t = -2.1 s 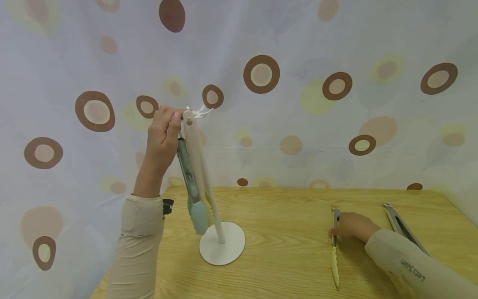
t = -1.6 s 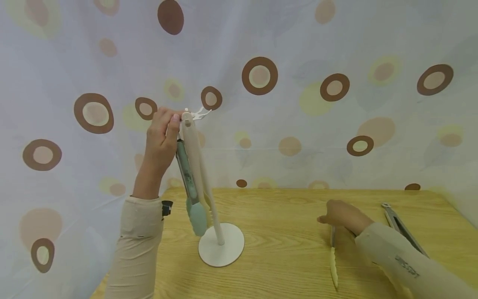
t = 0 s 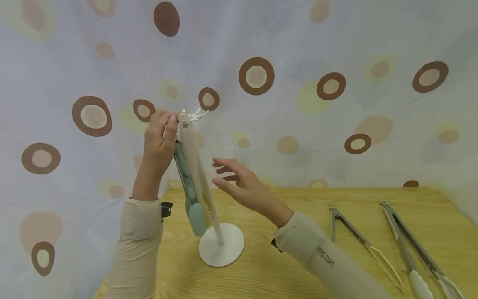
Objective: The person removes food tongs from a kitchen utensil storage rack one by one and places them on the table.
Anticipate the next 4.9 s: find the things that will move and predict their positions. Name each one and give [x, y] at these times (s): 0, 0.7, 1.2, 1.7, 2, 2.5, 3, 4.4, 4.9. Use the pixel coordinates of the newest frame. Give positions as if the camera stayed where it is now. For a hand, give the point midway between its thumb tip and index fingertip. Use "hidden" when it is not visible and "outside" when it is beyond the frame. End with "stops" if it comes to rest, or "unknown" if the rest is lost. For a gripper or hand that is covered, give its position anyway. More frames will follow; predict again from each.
beige plastic tongs: [194, 164] [194, 164] [194, 164] [193, 169] [194, 170] [199, 173] [201, 172] [206, 176] [212, 173]
teal silicone and steel tongs: [187, 183] [187, 183] [187, 183] [187, 183] [188, 184] [193, 183] [195, 184] [196, 190] [186, 175]
right hand: [220, 170] [209, 166] [205, 163] [201, 169] [203, 175] [207, 176] [208, 175] [212, 177] [216, 171]

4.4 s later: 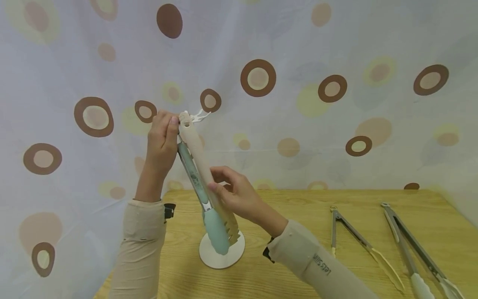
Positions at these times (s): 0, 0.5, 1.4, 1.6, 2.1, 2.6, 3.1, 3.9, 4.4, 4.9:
beige plastic tongs: [208, 177] [214, 174] [210, 174] [213, 173] [233, 172] [261, 173] [281, 183] [296, 205] [301, 218] [301, 225]
teal silicone and steel tongs: [200, 190] [190, 175] stops
right hand: [214, 178] [218, 172] [216, 175] [218, 175] [238, 173] [263, 167] [282, 173] [296, 191] [300, 203] [299, 210]

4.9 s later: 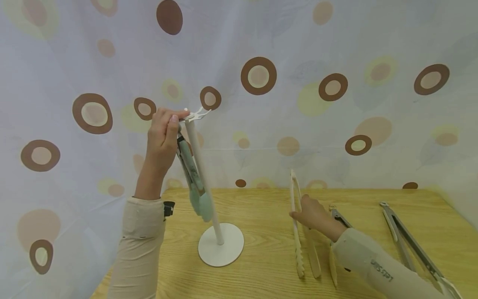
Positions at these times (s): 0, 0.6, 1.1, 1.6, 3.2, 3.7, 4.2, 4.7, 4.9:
beige plastic tongs: [300, 223] [298, 225] [299, 228] [300, 231] stops
left hand: [190, 117] [190, 117] [190, 118] [190, 118] [184, 113] stops
right hand: [299, 209] [297, 210] [296, 211] [297, 212] [294, 212] [244, 181] [206, 178] [203, 173] [201, 175]

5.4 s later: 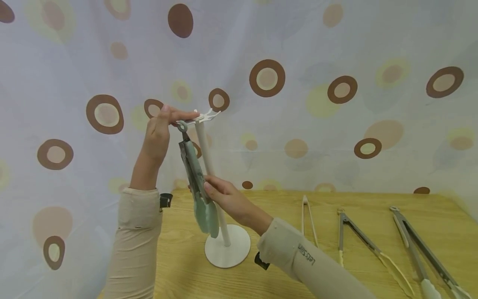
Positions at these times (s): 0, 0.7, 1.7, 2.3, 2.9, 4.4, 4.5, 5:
teal silicone and steel tongs: [196, 179] [196, 179] [236, 181] [256, 185] [270, 198] [276, 225] [275, 226] [276, 230]
right hand: [206, 180] [205, 181] [240, 177] [260, 178] [273, 188] [277, 217] stops

